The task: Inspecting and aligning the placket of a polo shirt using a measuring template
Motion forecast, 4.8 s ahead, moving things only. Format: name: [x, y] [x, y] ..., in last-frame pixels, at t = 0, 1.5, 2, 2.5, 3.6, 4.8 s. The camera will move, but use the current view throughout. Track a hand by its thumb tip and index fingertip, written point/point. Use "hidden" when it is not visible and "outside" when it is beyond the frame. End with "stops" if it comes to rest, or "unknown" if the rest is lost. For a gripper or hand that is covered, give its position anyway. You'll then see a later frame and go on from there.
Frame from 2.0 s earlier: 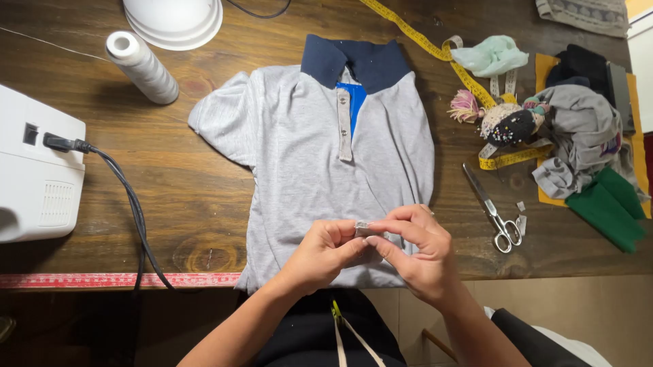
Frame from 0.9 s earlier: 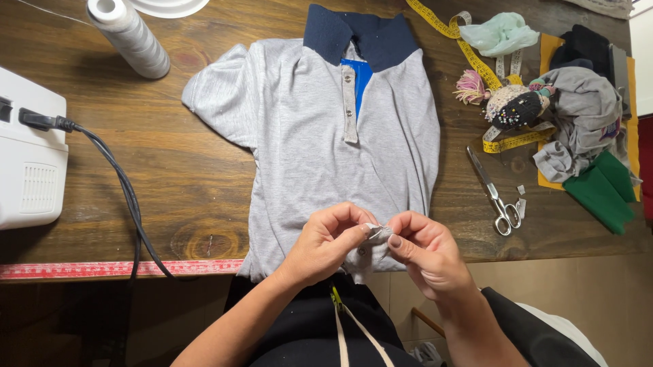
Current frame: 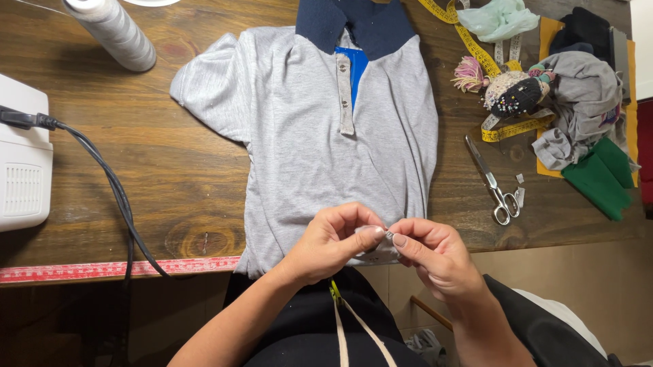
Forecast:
small grey fabric strip with snaps: [382, 243] [372, 242] [380, 251] [382, 249] [369, 273] [347, 289]
left hand: [380, 233]/[381, 233] [376, 225]/[382, 222] [372, 235]/[379, 230] [387, 250]/[392, 244] [390, 279]/[388, 279] [367, 300]/[366, 296]
right hand: [397, 238]/[388, 235] [379, 237]/[381, 231] [389, 228]/[385, 234] [396, 221]/[391, 225] [398, 273]/[397, 271] [373, 288]/[388, 297]

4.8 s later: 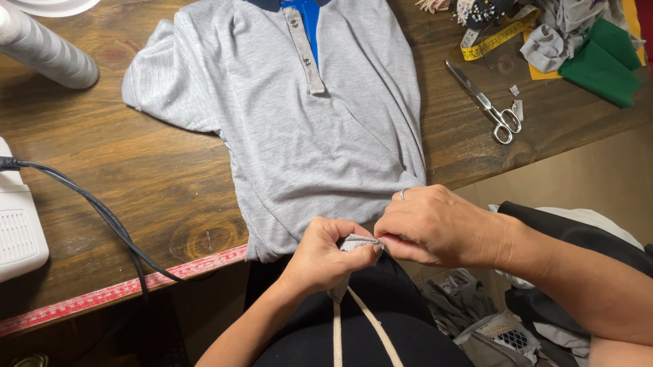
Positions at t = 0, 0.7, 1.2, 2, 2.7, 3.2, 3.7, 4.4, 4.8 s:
small grey fabric strip with snaps: [354, 246] [353, 248] [319, 193] hidden hidden [266, 146] [271, 150] hidden hidden
left hand: [378, 251]/[377, 248] [376, 255]/[374, 250] [336, 189]/[322, 170] [314, 81]/[312, 78] [319, 109]/[315, 81] [319, 127]/[321, 94] [332, 117]/[329, 90] [335, 123]/[305, 106] [330, 128]/[308, 106]
right hand: [378, 237]/[396, 242] [383, 235]/[398, 241] [340, 82]/[324, 68] [329, 83]/[333, 83] [326, 71]/[320, 68] [329, 26]/[321, 1] [329, 21]/[317, 9] [311, 29]/[302, 19] [319, 89]/[314, 85]

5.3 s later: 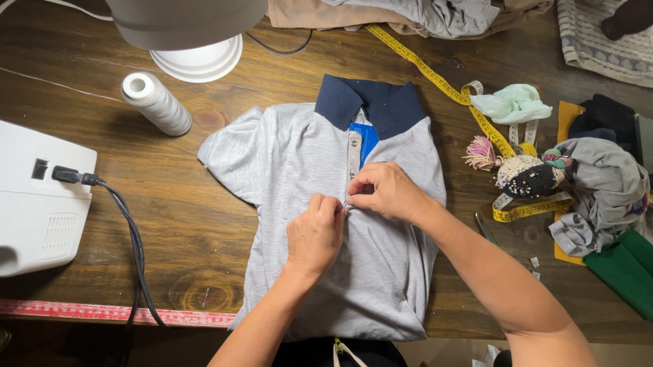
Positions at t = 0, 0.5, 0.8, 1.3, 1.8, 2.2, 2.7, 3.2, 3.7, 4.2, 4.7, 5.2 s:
small grey fabric strip with snaps: hidden hidden hidden hidden hidden hidden hidden hidden hidden [340, 233] [330, 244] [347, 246]
left hand: [345, 212]/[337, 212] [344, 211]/[335, 211] [354, 220]/[344, 214] [353, 209]/[345, 209] [346, 219]/[341, 209] [328, 216]/[345, 200] [345, 195]/[349, 199] [343, 204]/[348, 193] [340, 201]/[340, 208] [334, 242]/[341, 220] [346, 249]/[352, 230] [354, 256]/[327, 194]
right hand: [351, 200]/[352, 195] [352, 199]/[354, 197] [349, 200]/[354, 196] [348, 202]/[354, 200] [349, 200]/[353, 200] [357, 203]/[357, 198] [359, 209]/[360, 203] [356, 214]/[359, 210] [361, 210]/[354, 209] [363, 233]/[352, 226] [360, 222]/[356, 214] [352, 236]/[360, 218]

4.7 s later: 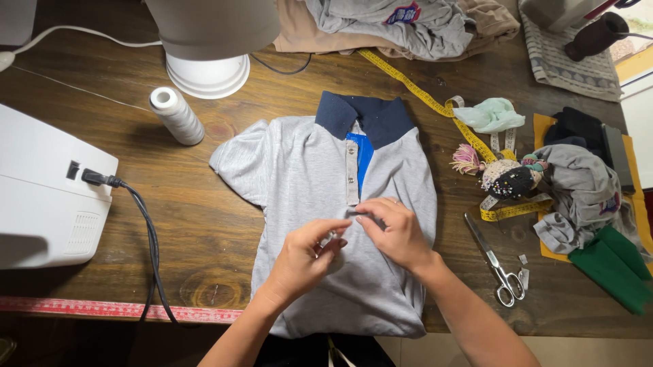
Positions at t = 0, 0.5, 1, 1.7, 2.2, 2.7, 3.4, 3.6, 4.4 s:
small grey fabric strip with snaps: [333, 238] [348, 241] [352, 245] [354, 270] [364, 177] [355, 174] stops
left hand: [348, 242]/[352, 223] [354, 250]/[328, 193] [353, 253]/[328, 223] [346, 265]/[357, 251] [361, 168]/[353, 175] [354, 159]/[349, 157] [345, 168]/[347, 148] [346, 168]/[348, 151] [338, 200]/[355, 197]
right hand: [359, 218]/[355, 210] [353, 232]/[359, 215] [362, 224]/[367, 203] [361, 248]/[356, 235] [363, 207]/[358, 205] [359, 200]/[359, 199] [355, 191]/[358, 200] [355, 197]/[360, 203] [362, 205]/[368, 202]

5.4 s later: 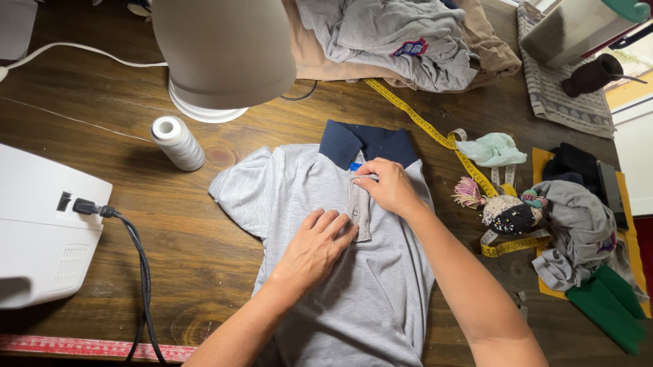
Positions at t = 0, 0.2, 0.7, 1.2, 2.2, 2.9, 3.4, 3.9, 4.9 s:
small grey fabric strip with snaps: [360, 208] [359, 209] [358, 209] [358, 205] [359, 196] [360, 192] [361, 192] [359, 193] [366, 202]
left hand: [340, 243]/[354, 231] [341, 243]/[354, 231] [342, 243]/[355, 229] [346, 238]/[354, 227] [350, 231]/[352, 228] [349, 232]/[353, 216] [354, 229]/[355, 224] [353, 233]/[351, 231] [359, 207]/[369, 197]
right hand: [357, 181]/[356, 175] [356, 181]/[356, 174] [353, 183]/[354, 173] [353, 179]/[354, 170] [364, 234]/[356, 223] [367, 198]/[364, 191] [364, 206]/[365, 200] [364, 217]/[350, 209] [376, 239]/[369, 222]

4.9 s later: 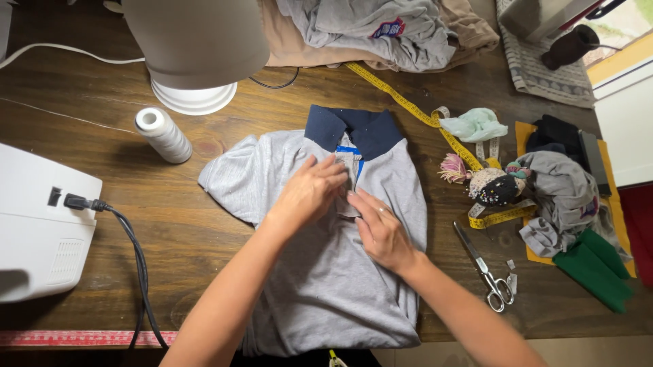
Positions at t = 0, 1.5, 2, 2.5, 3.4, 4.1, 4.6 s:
left hand: [341, 188]/[351, 177] [336, 203]/[340, 195] [338, 199]/[341, 197] [331, 231]/[328, 218] [337, 238]/[340, 218] [342, 204]/[334, 181] [336, 205]/[334, 191]
right hand: [358, 216]/[349, 199] [358, 215]/[355, 213] [352, 218]/[347, 215] [352, 209]/[349, 203] [356, 208]/[351, 194] stops

